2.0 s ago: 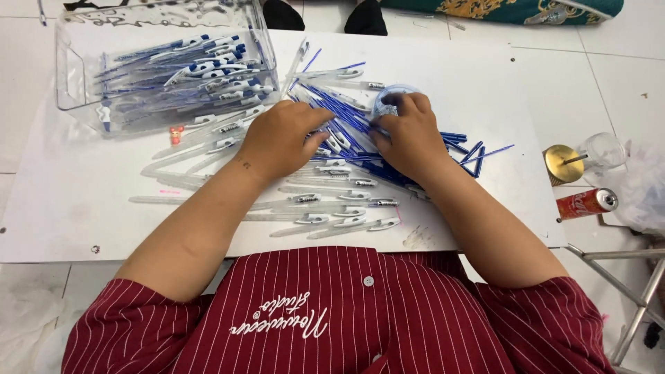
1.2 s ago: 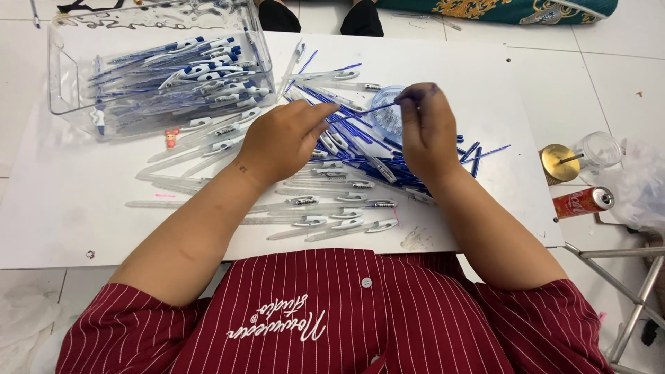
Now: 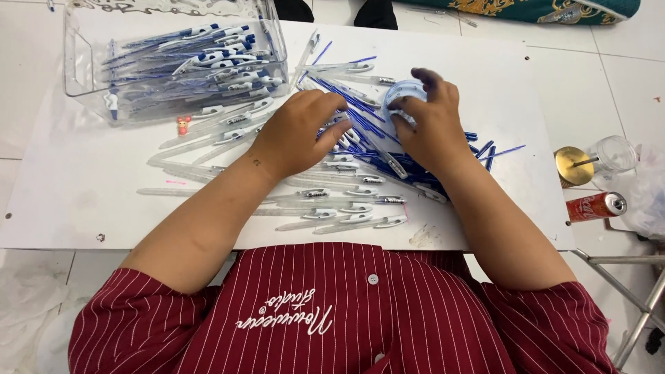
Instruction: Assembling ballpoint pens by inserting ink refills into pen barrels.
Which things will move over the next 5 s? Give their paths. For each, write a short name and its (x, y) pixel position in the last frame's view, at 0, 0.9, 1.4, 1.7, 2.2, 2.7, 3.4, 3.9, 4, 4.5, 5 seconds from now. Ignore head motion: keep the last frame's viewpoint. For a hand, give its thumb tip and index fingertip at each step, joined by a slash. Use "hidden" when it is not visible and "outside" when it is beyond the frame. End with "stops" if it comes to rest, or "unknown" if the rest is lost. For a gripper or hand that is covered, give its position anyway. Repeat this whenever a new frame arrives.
clear pen barrel with white clip: (337, 118) (348, 125) (348, 130) (342, 123) (345, 133) (350, 134) stops
left hand: (347, 123)/(349, 105) (348, 128)/(347, 120) (348, 132)/(349, 121) (344, 125)/(344, 115) (347, 132)/(348, 122) (348, 135)/(348, 124) (350, 139)/(358, 122) (351, 136)/(357, 125) (349, 133)/(355, 121) stops
right hand: (396, 117)/(392, 105) (388, 125)/(386, 116) (381, 132)/(379, 123) (383, 147)/(382, 123) (378, 160)/(374, 137) (374, 161)/(373, 150) (371, 149)/(373, 139) (369, 147)/(365, 132) (367, 146)/(364, 132) (380, 149)/(377, 138) (378, 137)/(376, 128)

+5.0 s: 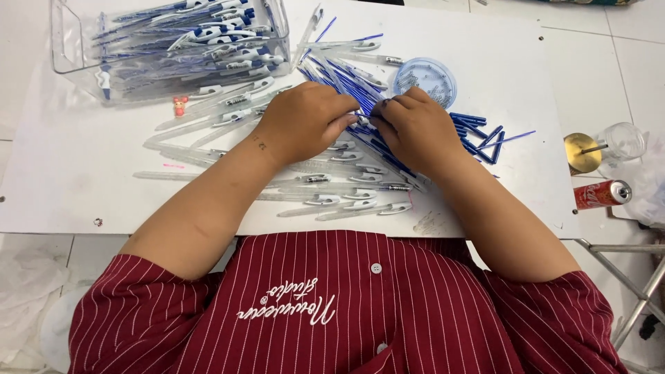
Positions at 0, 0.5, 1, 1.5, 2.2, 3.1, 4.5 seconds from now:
clear pen barrel with white clip: (354, 115) (351, 117) (346, 120) (340, 112) (331, 112) (332, 101) (367, 115)
left hand: (349, 115)/(353, 106) (346, 118)/(350, 106) (347, 134)/(356, 111) (338, 124)/(344, 104) (333, 116)/(337, 103) (342, 105)/(349, 93) (363, 119)/(381, 107)
right hand: (379, 121)/(378, 112) (381, 134)/(379, 121) (378, 129)/(377, 119) (387, 117)/(386, 104) (421, 101)/(428, 96) (446, 186)/(454, 144) (436, 116)/(434, 103)

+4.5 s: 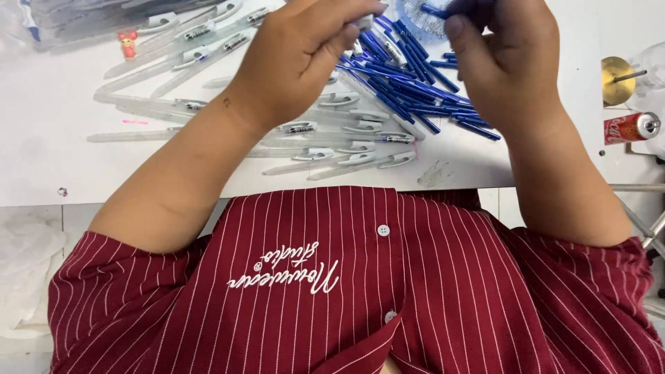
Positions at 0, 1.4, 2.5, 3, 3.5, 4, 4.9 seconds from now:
clear pen barrel with white clip: (361, 22) (372, 50) hidden hidden hidden hidden hidden
dark blue pen plunger: (436, 11) (388, 44) hidden hidden hidden hidden hidden
clear pen barrel with white clip: hidden hidden hidden (335, 32) (348, 6) (346, 5) outside
left hand: (356, 28)/(380, 8) (364, 60)/(373, 41) outside (326, 21)/(330, 15) (332, 6)/outside (326, 4)/outside (321, 1)/outside
right hand: (457, 23)/(455, 1) (393, 39)/(400, 42) outside (445, 6)/outside outside (447, 2)/outside outside

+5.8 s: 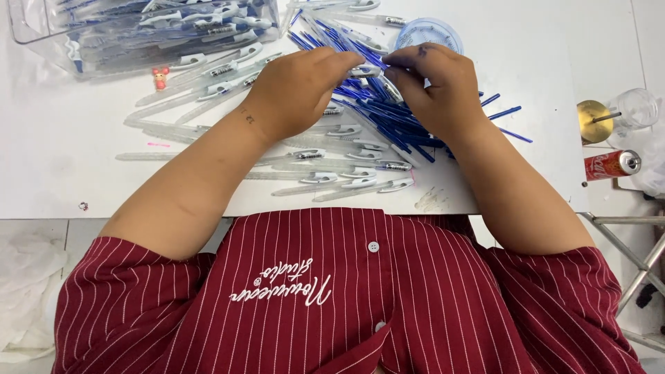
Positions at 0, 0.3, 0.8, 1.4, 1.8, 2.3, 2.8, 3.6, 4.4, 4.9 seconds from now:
clear pen barrel with white clip: (359, 71) (359, 68) (350, 58) (350, 63) (349, 64) (349, 67) (331, 37) (349, 57) (335, 41) (347, 70)
thin blue ink refill: hidden hidden hidden hidden hidden hidden (404, 29) (397, 48) hidden hidden
left hand: (338, 78)/(358, 58) (331, 73)/(354, 55) (325, 66)/(347, 44) (328, 68)/(345, 51) (328, 69)/(344, 53) (330, 71)/(342, 57) (315, 44)/(330, 7) (334, 60)/(350, 35) (322, 45)/(327, 36) (334, 71)/(339, 63)
right hand: (388, 75)/(385, 63) (385, 78)/(382, 55) (394, 86)/(388, 73) (383, 90)/(380, 86) (377, 85)/(377, 73) (392, 73)/(391, 65) (456, 35)/(440, 24) (428, 44)/(415, 39) (471, 78)/(472, 64) (460, 104)/(450, 92)

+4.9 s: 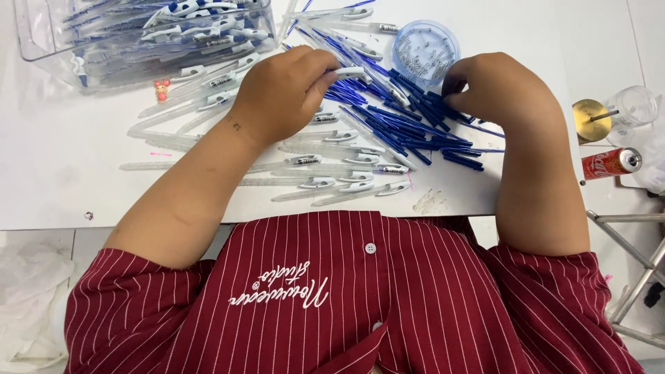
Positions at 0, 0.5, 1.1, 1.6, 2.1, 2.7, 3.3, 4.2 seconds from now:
clear pen barrel with white clip: (344, 73) (346, 77) (350, 75) (359, 92) (359, 89) (358, 85) (359, 74) (360, 74)
dark blue pen plunger: hidden (430, 92) (386, 78) (383, 92) (386, 87) (383, 84) (386, 71) (388, 69)
left hand: (331, 74)/(336, 66) (333, 77)/(338, 70) (338, 80)/(342, 71) (349, 95)/(349, 89) (351, 95)/(355, 83) (352, 92)/(350, 86) (350, 81)/(351, 77) (347, 77)/(349, 74)
right hand: (459, 103)/(449, 92) (436, 102)/(432, 90) (392, 89)/(385, 76) (386, 93)/(379, 77) (379, 91)/(379, 70) (386, 88)/(387, 88) (391, 76)/(393, 70) (391, 83)/(393, 79)

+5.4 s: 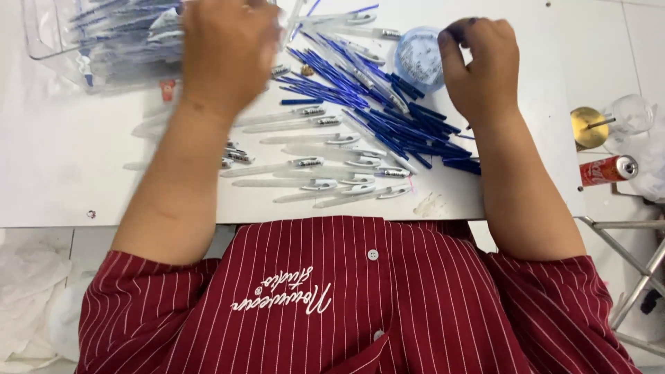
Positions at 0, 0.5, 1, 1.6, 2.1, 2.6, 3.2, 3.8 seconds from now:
clear pen barrel with white clip: (310, 124) (336, 117) (344, 123) (348, 124) (353, 119) (351, 126) (350, 128) (356, 115)
right hand: (446, 37)/(447, 35) (425, 57)/(426, 53) (423, 58)/(427, 54) (390, 90)/(392, 83) (412, 67)/(415, 62) (446, 75)/(445, 68) (435, 71)/(436, 64) (437, 78)/(435, 61)

